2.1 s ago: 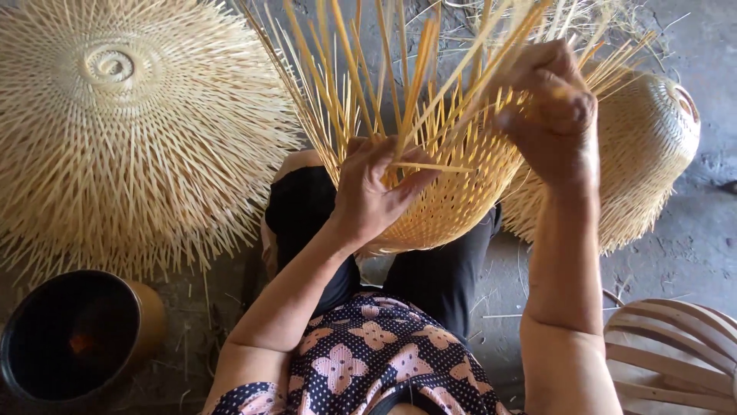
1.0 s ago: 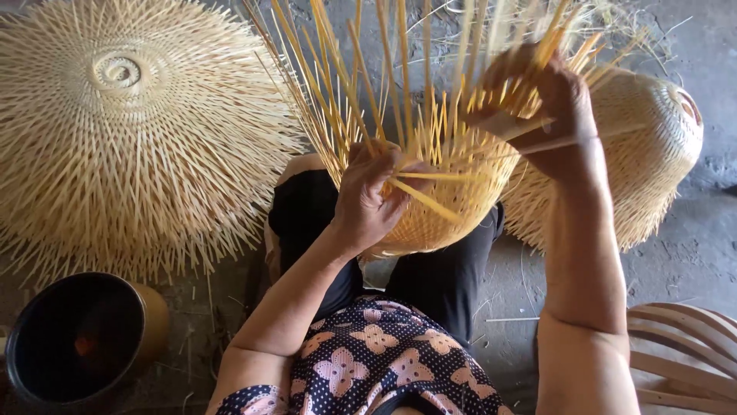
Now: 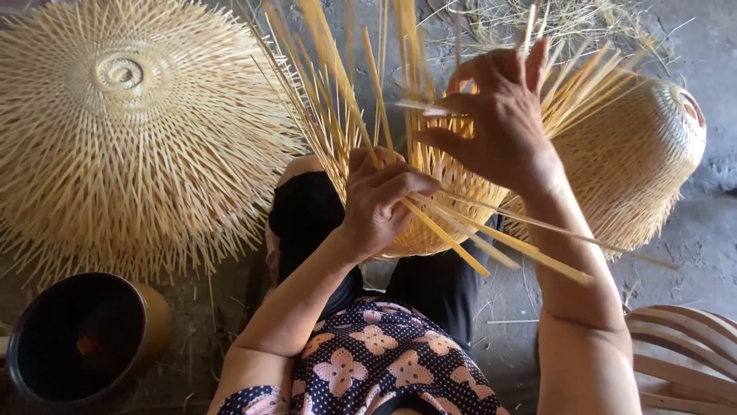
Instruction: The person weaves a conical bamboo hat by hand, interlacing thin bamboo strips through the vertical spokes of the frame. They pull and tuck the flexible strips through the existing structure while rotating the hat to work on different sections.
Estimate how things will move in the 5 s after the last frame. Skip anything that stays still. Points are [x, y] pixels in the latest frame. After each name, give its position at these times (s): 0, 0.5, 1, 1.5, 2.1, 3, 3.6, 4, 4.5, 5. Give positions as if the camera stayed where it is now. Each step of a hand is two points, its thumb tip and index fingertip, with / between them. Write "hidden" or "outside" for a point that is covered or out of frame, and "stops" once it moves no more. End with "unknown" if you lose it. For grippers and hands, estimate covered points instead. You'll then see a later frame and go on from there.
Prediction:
partly woven bamboo hat with long loose strips: [426, 179] [431, 177] [428, 176] [428, 176] [434, 178] [439, 172] [438, 174] [436, 169] [444, 168] [434, 161]
left hand: [433, 185]/[430, 188] [431, 186]/[408, 134] [431, 183]/[429, 142] [422, 187]/[427, 179] [418, 182]/[425, 184] [431, 181]/[404, 138] [423, 168]/[414, 119] [460, 156]/[464, 136] [459, 174]/[470, 156] [438, 177]/[429, 142]
right hand: [420, 139]/[440, 120] [464, 137]/[473, 118] [483, 84]/[493, 64] [442, 132]/[459, 98] [409, 135]/[423, 117] [467, 105]/[467, 81] [488, 81]/[489, 66] [511, 94]/[516, 61] [499, 77]/[510, 88] [469, 62]/[476, 65]

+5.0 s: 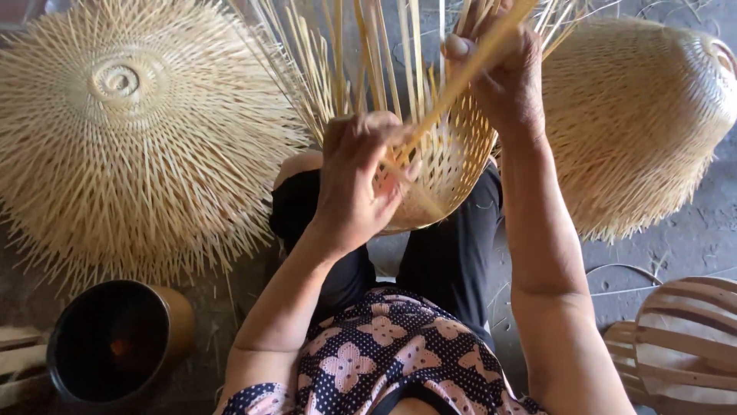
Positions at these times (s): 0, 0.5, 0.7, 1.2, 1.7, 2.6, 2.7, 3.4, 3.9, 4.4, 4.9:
partly woven bamboo hat with long loose strips: [420, 150] [421, 146] [418, 147] [418, 154] [411, 155] [417, 160] [419, 159] [422, 158] [412, 166] stops
left hand: [424, 166]/[409, 131] [414, 174]/[399, 129] [408, 170]/[398, 126] [411, 168]/[418, 171] [414, 175]/[418, 166] [413, 160]/[401, 156] [412, 162]/[402, 159] [413, 165]/[404, 160] [409, 160]/[397, 160] [373, 153]/[358, 112] [399, 161]/[382, 137]
right hand: [450, 45]/[458, 47] [462, 45]/[459, 45] [463, 47]/[463, 51] [440, 108]/[452, 73] [421, 119]/[435, 87] [455, 94]/[462, 74] [455, 76]/[463, 61] [442, 92]/[458, 70] [412, 133]/[426, 97] [416, 114]/[430, 87] [423, 117]/[432, 85]

